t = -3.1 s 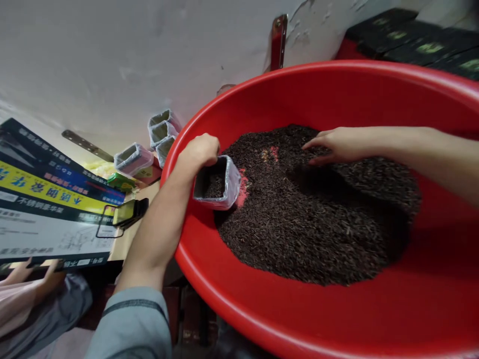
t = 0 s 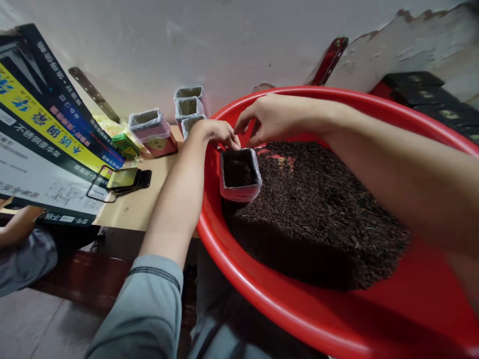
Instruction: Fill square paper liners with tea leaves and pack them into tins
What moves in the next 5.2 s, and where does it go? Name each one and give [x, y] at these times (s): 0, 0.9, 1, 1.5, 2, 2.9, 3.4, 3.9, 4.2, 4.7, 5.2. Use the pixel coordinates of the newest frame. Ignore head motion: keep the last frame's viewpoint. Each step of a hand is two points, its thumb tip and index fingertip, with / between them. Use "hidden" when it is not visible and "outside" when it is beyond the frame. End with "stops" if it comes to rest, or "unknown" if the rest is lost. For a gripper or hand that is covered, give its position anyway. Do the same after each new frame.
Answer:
right hand: [242, 140]/[237, 131] [247, 168]/[246, 148] [244, 160]/[241, 148] [245, 159]/[241, 148] [250, 152]/[250, 137] [229, 144]/[239, 125] [234, 143]/[240, 127] [237, 142]/[235, 138] [271, 115]/[241, 123] [256, 172]/[274, 149] [239, 156]/[237, 144]

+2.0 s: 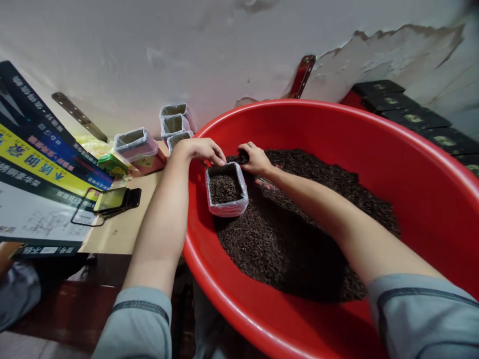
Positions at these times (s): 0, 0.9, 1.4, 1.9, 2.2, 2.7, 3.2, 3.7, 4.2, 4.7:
right hand: [238, 165]/[237, 150] [211, 165]/[220, 145] [216, 163]/[221, 146] [218, 164]/[217, 159] [247, 137]/[222, 143] [246, 183]/[262, 159] [229, 168]/[226, 157] [235, 161]/[235, 156] [231, 144]/[233, 144] [235, 144]/[233, 157]

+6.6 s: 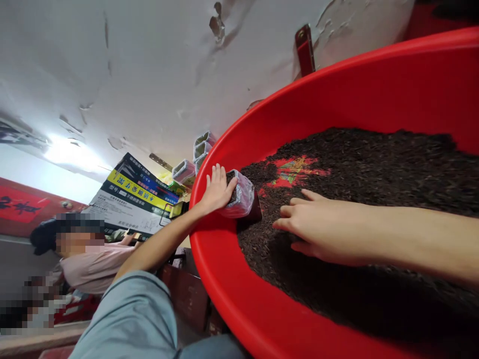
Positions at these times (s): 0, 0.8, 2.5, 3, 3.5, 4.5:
left hand: [236, 179]/[224, 169] [243, 184]/[234, 168] [204, 165]/[211, 164] [197, 165]/[204, 162] [199, 165]/[207, 162] [241, 186]/[239, 168]
right hand: [295, 240]/[281, 232] [306, 243]/[285, 227] [244, 142]/[252, 152] [209, 158]/[215, 170] [209, 160]/[217, 170] [280, 128]/[278, 138]

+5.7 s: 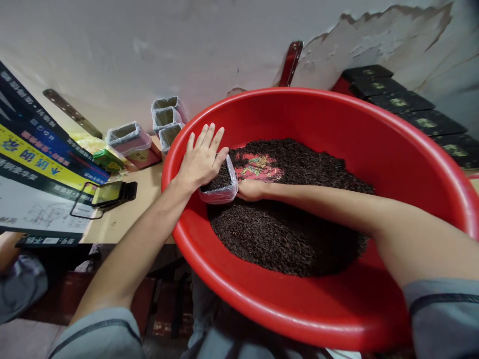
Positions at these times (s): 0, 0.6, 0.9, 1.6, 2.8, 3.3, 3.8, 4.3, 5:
square tea tin with white liner: [219, 183] [219, 183] [219, 183] [219, 183] [219, 183] [234, 182] [236, 178] [235, 176] [231, 189]
left hand: [228, 148]/[224, 128] [188, 126]/[193, 120] [180, 125]/[185, 120] [181, 123]/[190, 125] [218, 139]/[216, 126] [236, 182]/[230, 142] [225, 134]/[215, 136] [215, 149]/[217, 159] [209, 142]/[203, 142]
right hand: [228, 185]/[236, 186] [202, 160]/[206, 163] [190, 166]/[197, 162] [190, 175]/[200, 172] [272, 200]/[261, 184] [279, 208]/[267, 190] [279, 185]/[290, 189] unknown

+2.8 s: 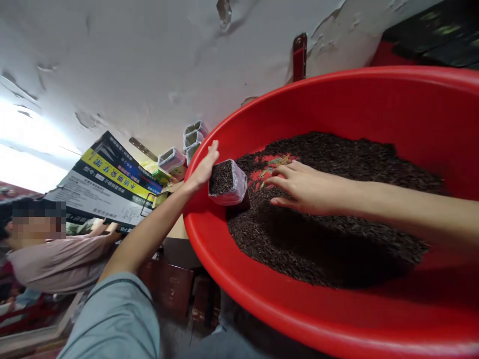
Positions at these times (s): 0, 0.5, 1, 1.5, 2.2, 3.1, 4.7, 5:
square tea tin with white liner: [228, 185] [242, 185] [242, 181] [237, 179] [227, 190] [237, 184] [240, 170] [240, 179]
left hand: [217, 151]/[220, 139] [241, 184]/[234, 150] [226, 145]/[224, 146] [223, 158]/[224, 166] [209, 155]/[205, 155] [227, 169]/[231, 163] [268, 202]/[266, 184] [228, 168]/[237, 133]
right hand: [270, 199]/[264, 185] [276, 207]/[270, 190] [283, 184]/[298, 188] unknown

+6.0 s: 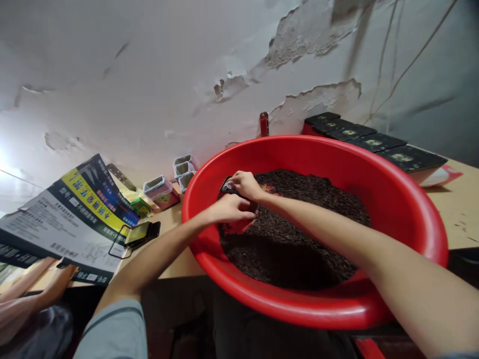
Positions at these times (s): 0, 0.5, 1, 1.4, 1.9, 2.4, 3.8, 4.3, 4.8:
square tea tin with white liner: [237, 203] [237, 205] [244, 198] [247, 200] [246, 207] stops
black and gold square tin lids: [142, 233] [142, 233] [142, 233] [142, 233] [142, 233] [142, 233] [152, 234] [149, 219] [142, 188]
left hand: [252, 212]/[246, 212] [231, 204]/[234, 181] unknown
right hand: [230, 185]/[225, 185] [231, 186]/[225, 189] [243, 181]/[242, 181] [246, 179]/[245, 178] [238, 187]/[238, 187] [244, 186]/[238, 188] [265, 193]/[245, 191] [259, 196]/[241, 191] [253, 196]/[239, 190]

